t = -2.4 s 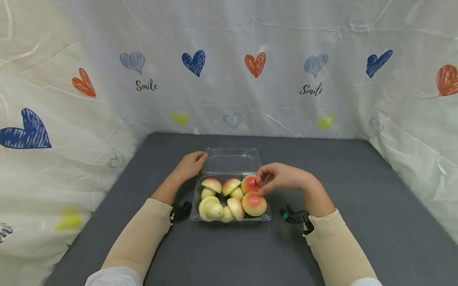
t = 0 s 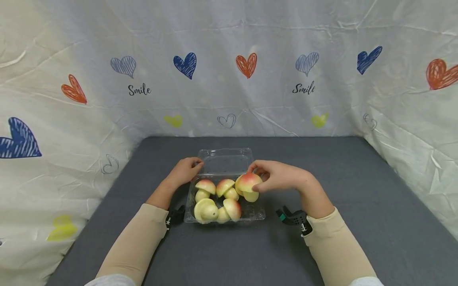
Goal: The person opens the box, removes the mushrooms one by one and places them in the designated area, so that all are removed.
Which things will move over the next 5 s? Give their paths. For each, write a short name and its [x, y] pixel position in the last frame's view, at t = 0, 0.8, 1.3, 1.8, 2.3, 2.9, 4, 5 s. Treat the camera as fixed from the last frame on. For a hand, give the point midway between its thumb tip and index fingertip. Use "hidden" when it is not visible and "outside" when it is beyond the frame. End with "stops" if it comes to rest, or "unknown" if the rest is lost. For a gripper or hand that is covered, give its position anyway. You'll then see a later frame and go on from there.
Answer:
yellow toy mushroom with red-tipped cap: [250, 187] [257, 174] [264, 166] [269, 169] [268, 176] stops
right hand: [248, 183] [253, 166] [264, 160] [268, 164] [266, 170] [265, 168] [253, 165] [238, 190]

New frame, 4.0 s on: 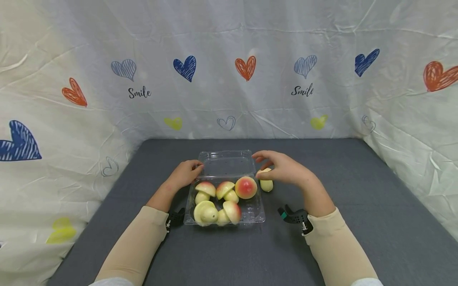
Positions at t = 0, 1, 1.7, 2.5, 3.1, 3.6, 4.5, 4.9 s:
yellow toy mushroom with red-tipped cap: [245, 188] [242, 188] [242, 186] [254, 173] [269, 169] [280, 171] [285, 179] [285, 179]
right hand: [252, 167] [237, 191] [240, 186] [252, 171] [268, 163] [279, 164] [284, 171] [283, 169]

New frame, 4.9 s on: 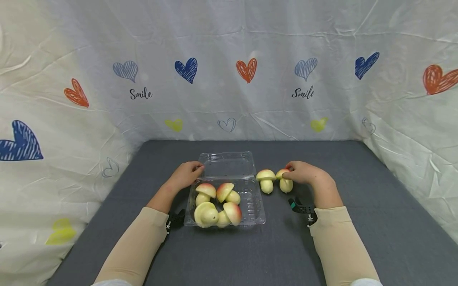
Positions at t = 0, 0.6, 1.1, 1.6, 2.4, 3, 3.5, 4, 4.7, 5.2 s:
yellow toy mushroom with red-tipped cap: [228, 193] [228, 193] [228, 193] [228, 193] [227, 193] [231, 192] [245, 183] [272, 175] [302, 177] [305, 181]
right hand: [283, 171] [275, 159] [252, 164] [230, 185] [225, 194] [228, 192] [244, 180] [270, 173] [300, 175] [306, 177]

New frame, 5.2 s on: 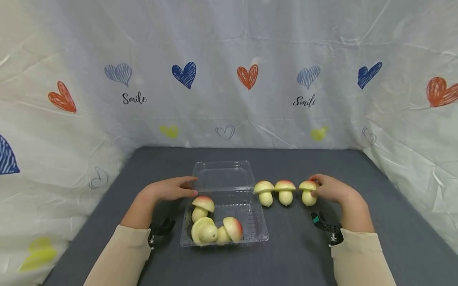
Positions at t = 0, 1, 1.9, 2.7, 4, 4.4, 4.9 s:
yellow toy mushroom with red-tipped cap: [230, 230] [230, 230] [226, 236] [235, 220] [263, 207] [274, 210] [270, 217]
right hand: [309, 188] [291, 170] [223, 236] [231, 220] [260, 203] [271, 205] [269, 214]

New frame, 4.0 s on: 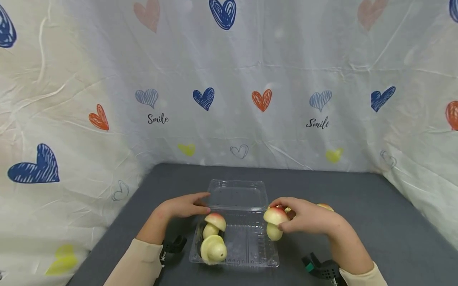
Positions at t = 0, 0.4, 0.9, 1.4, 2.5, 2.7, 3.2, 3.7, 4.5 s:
yellow toy mushroom with red-tipped cap: [276, 222] [287, 227] [283, 234] [282, 237] [288, 240] stops
yellow toy mushroom with red-tipped cap: [214, 249] [214, 249] [214, 249] [214, 249] [214, 249] [211, 247] [215, 248] [222, 250] [248, 224]
right hand: [272, 220] [284, 223] [282, 232] [279, 229] [218, 237] [212, 240] [216, 243] [221, 249] [243, 219]

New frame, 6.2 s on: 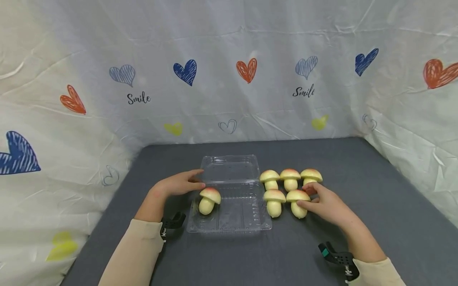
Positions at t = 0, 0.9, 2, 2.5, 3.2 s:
yellow toy mushroom with red-tipped cap: [209, 200] [209, 200] [209, 200] [208, 201] [222, 198]
right hand: [298, 195] [300, 184] [212, 206] [211, 210] [218, 200]

